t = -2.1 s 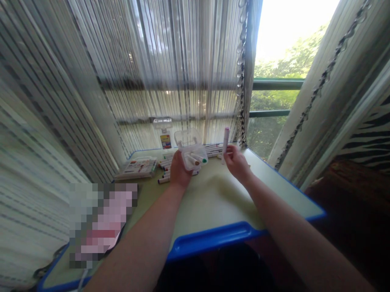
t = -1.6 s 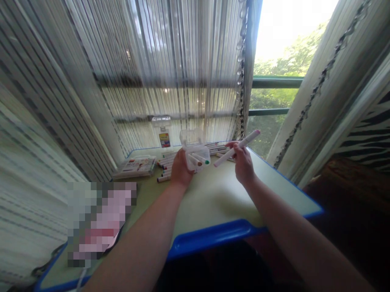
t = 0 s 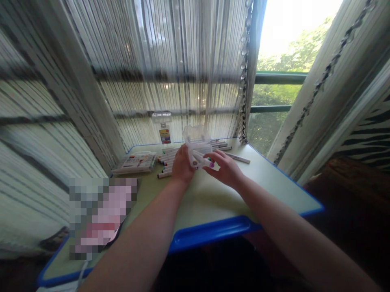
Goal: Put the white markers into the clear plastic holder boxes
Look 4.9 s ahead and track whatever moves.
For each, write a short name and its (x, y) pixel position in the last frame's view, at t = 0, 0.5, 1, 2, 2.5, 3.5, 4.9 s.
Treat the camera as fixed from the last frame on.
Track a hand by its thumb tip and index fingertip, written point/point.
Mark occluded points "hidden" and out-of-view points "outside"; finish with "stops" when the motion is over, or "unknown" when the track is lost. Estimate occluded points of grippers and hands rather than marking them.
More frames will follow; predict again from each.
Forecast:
white marker with yellow cap: (241, 159) (241, 159) (237, 158) (230, 155) (202, 164) (199, 159) (194, 156)
right hand: (204, 168)/(202, 161) (204, 167)/(201, 159) (227, 149)/(223, 145) (225, 158)/(230, 151) (202, 166)/(200, 163) (204, 165)/(199, 157) (211, 160)/(210, 159)

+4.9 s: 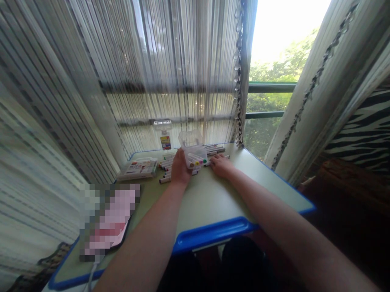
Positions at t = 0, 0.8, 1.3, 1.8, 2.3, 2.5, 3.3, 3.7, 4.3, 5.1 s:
white marker with dark blue cap: (214, 160) (218, 143) (199, 157) stops
white marker with purple cap: hidden hidden hidden hidden hidden hidden hidden hidden (211, 158) (223, 155)
right hand: (210, 164)/(209, 163) (225, 143)/(231, 127) (200, 160)/(197, 156) (199, 161)/(198, 157) (201, 158)/(199, 157) (204, 157)/(200, 157) (214, 150)/(209, 147) (210, 160)/(211, 151) (210, 161)/(206, 156) (212, 154)/(210, 152)

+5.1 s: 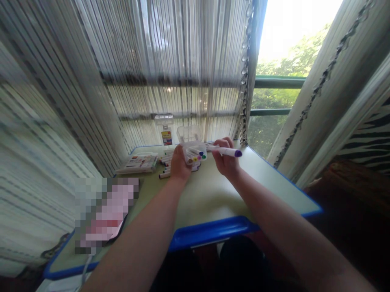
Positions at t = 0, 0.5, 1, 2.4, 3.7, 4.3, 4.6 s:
white marker with purple cap: (224, 151) (213, 156) (207, 161) (198, 156) (196, 153) (191, 152) (191, 152)
white marker with light blue cap: hidden hidden hidden hidden (216, 151) (217, 133) (211, 134)
right hand: (213, 150)/(211, 147) (200, 156)/(201, 155) (194, 160)/(197, 156) (195, 160)/(196, 155) (209, 157)/(209, 148) (217, 132)/(218, 127) (214, 134)/(215, 129)

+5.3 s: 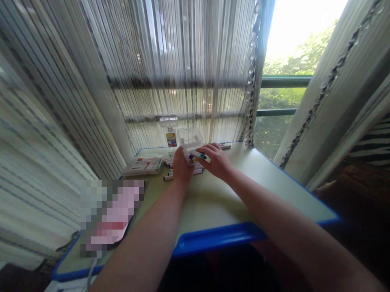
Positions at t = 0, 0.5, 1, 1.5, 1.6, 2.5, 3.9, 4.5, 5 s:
right hand: (197, 157)/(194, 154) (195, 159)/(194, 156) (197, 158)/(194, 158) (194, 160)/(191, 159) (195, 159)/(191, 159) (196, 156)/(195, 159) (214, 158)/(211, 150) (211, 157)/(208, 148) (210, 151)/(208, 149)

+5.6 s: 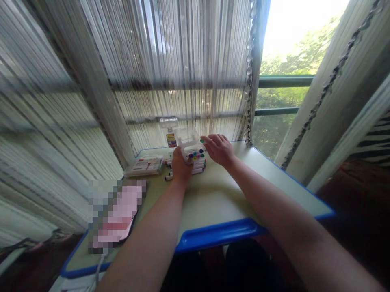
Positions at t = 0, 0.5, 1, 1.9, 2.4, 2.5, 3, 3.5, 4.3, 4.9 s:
white marker with green cap: (208, 141) (209, 135) (195, 150) stops
right hand: (204, 143)/(199, 138) (215, 130)/(212, 113) (195, 152)/(191, 148) (197, 154)/(193, 152) (195, 156)/(190, 153) (194, 156)/(190, 153) (193, 151)/(193, 153) (194, 154)/(190, 154) (192, 153)/(191, 152) (211, 142)/(206, 137)

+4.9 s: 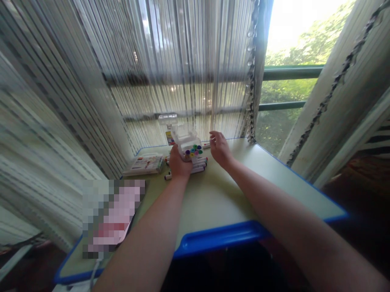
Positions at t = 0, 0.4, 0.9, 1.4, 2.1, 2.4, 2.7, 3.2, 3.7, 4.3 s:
white marker with red cap: (208, 147) (208, 147) (210, 149) (212, 153) (193, 142) (192, 147) (191, 142) (184, 144) (183, 148) (185, 149)
right hand: (212, 139)/(207, 134) (206, 155)/(208, 147) (207, 154)/(207, 145) (213, 152)/(213, 150) (202, 148)/(197, 142) (204, 149)/(200, 146) (201, 141)/(196, 141) (192, 147)/(182, 145) (186, 150)/(184, 146) (188, 148)/(187, 148)

